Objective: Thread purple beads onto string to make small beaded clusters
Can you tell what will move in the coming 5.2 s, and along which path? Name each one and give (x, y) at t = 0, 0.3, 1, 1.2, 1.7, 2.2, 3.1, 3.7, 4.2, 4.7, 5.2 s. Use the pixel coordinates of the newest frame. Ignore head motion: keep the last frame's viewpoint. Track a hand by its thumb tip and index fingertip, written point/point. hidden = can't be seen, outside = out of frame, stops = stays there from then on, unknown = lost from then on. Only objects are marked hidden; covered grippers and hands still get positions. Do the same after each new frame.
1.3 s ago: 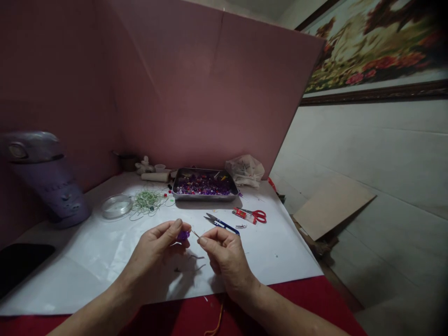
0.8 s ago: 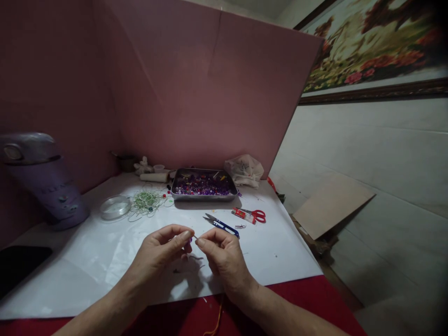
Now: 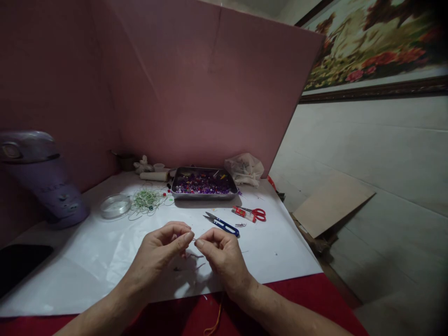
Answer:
purple beaded cluster: hidden hidden hidden hidden hidden (182, 239) (189, 232) (188, 232) (191, 233) (192, 234) (194, 237)
left hand: (195, 232)/(192, 241) (193, 231)/(190, 240) (196, 236)/(197, 234) (195, 235)/(196, 237) (195, 234)/(194, 242) (189, 226)/(190, 228) (191, 231)/(192, 220) stops
right hand: (196, 240)/(200, 250) (198, 239)/(201, 248) (197, 238)/(201, 248) (196, 241)/(200, 250) (195, 236)/(196, 249) (200, 240)/(205, 249) (206, 243)/(211, 255) (206, 245)/(210, 257) (205, 246)/(208, 258) (203, 246)/(205, 258) (201, 241)/(201, 251)

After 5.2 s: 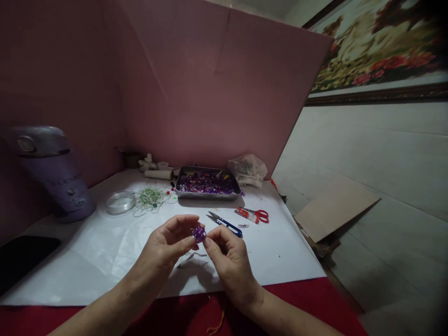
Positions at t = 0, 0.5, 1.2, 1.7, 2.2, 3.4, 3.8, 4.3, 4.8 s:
purple beaded cluster: (199, 234) (199, 236) (205, 244) (204, 245) (204, 243) (187, 243) (189, 240) (190, 238) hidden
thin orange string: (204, 240) (203, 243) (219, 276) (220, 276) (220, 267) (203, 244) (206, 237) (209, 234) (210, 226)
left hand: (201, 235)/(198, 219) (202, 242)/(198, 221) (197, 253)/(204, 242) (194, 258)/(211, 261) (194, 259)/(209, 265) (186, 219)/(182, 224) (185, 219)/(180, 223) (196, 235)/(201, 227) (190, 232)/(196, 233)
right hand: (206, 239)/(206, 249) (202, 239)/(203, 237) (211, 239)/(205, 236) (211, 244)/(203, 239) (213, 244)/(205, 238) (209, 243)/(216, 251) (211, 231)/(223, 244) (214, 226)/(222, 237) (224, 211)/(226, 218)

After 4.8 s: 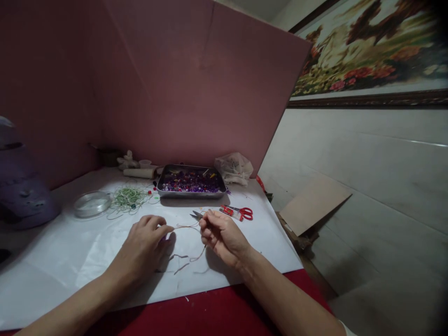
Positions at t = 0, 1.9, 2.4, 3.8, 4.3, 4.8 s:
thin orange string: (190, 227) (179, 261) (179, 249) (181, 235) (180, 237) (181, 243)
left hand: (170, 234)/(177, 235) (180, 241)/(170, 265) (180, 236)/(169, 260) (179, 230)/(177, 239) (184, 235)/(184, 234) (182, 233)/(178, 243)
right hand: (206, 210)/(207, 218) (182, 249)/(179, 257) (183, 245)/(178, 252) (184, 238)/(185, 249) (183, 238)/(186, 246) (181, 243)/(183, 246)

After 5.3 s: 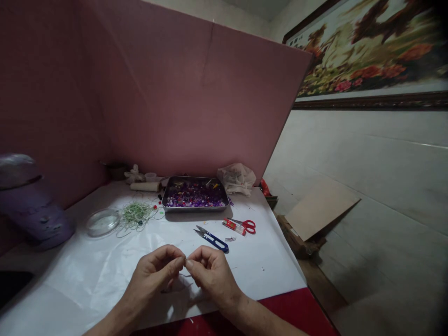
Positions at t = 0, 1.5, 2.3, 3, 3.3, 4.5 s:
thin orange string: (186, 261) (191, 249) (197, 240) (197, 241) (197, 239) (198, 251)
left hand: (186, 256)/(183, 265) (178, 240)/(177, 240) (203, 197)/(203, 193) unknown
right hand: (185, 261)/(189, 269) (195, 251)/(195, 260) (198, 242)/(198, 251) (200, 242)/(199, 251) (200, 241)/(199, 250) (201, 256)/(200, 259)

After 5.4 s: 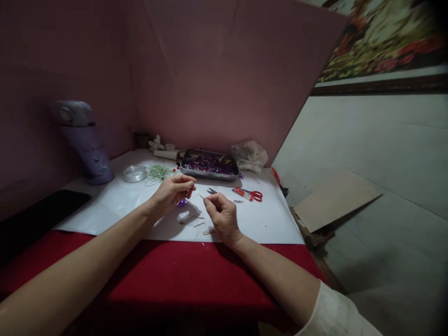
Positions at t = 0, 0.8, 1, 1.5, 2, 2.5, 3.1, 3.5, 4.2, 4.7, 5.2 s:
single small bead: (195, 185) (195, 183) (197, 183) (198, 185) (197, 186) (198, 186) (199, 186) (199, 185) (203, 191) stops
left hand: (196, 185)/(196, 181) (198, 183)/(197, 182) (200, 184)/(199, 184) (201, 185)/(200, 185) (200, 185)/(199, 185) (201, 186)/(200, 186) (201, 187)/(200, 187) (202, 184)/(202, 185) (205, 189)/(205, 189) stops

